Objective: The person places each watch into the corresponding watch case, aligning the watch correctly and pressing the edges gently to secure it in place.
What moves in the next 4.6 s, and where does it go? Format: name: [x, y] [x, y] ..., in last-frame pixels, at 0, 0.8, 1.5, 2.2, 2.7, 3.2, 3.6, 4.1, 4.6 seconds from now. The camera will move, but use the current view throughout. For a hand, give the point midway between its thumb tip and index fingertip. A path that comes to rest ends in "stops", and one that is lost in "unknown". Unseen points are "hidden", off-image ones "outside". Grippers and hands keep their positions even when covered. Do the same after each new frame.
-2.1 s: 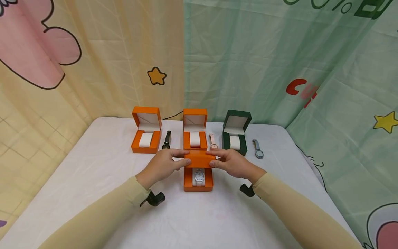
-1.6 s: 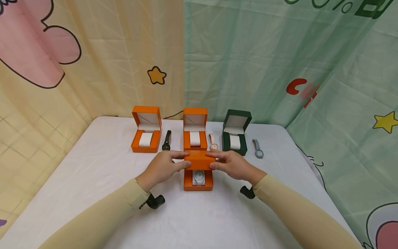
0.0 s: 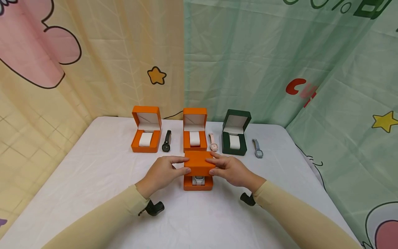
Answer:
left hand: [188, 166] [188, 171] [187, 177] [187, 180] [187, 180] [187, 180] [176, 169] [144, 139] [139, 139]
right hand: [206, 167] [206, 171] [206, 178] [206, 179] [206, 180] [206, 180] [208, 172] [179, 148] [166, 147]

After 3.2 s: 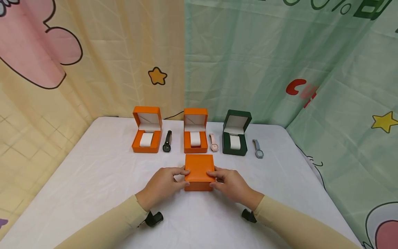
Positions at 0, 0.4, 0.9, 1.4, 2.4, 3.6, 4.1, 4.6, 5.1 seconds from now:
black wristwatch: [167, 147] [167, 147] [167, 147] [167, 147] [167, 147] [164, 147] [165, 147] [166, 140] [170, 136]
left hand: [188, 180] [176, 169] [145, 139] [140, 139] [143, 140] [144, 142] [145, 142] [144, 140] [143, 137]
right hand: [207, 180] [209, 172] [180, 149] [167, 147] [166, 147] [163, 149] [163, 148] [164, 143] [168, 138]

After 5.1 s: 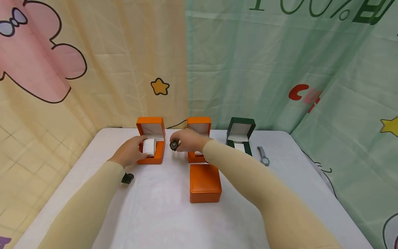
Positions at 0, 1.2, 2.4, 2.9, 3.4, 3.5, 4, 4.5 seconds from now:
black wristwatch: [174, 145] [184, 143] [194, 141] stops
white watch cushion: [149, 147] [168, 140] [184, 144] stops
left hand: [146, 147] [165, 142] [181, 144] stops
right hand: [172, 147] [183, 145] [191, 144] stops

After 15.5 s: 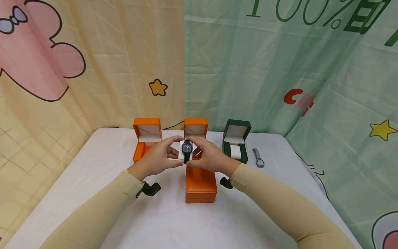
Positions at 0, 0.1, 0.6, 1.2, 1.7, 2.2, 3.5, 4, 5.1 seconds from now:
black wristwatch: [187, 148] [187, 148] [186, 147] [184, 147] [185, 147] [184, 148] [181, 147] [179, 146] [155, 141]
white watch cushion: [185, 151] [185, 151] [185, 151] [184, 151] [183, 151] [183, 151] [180, 149] [178, 148] [154, 143]
left hand: [182, 151] [182, 151] [181, 151] [180, 152] [180, 152] [180, 153] [177, 150] [174, 148] [150, 143]
right hand: [184, 151] [184, 151] [183, 151] [180, 152] [181, 151] [180, 151] [180, 149] [179, 148] [157, 144]

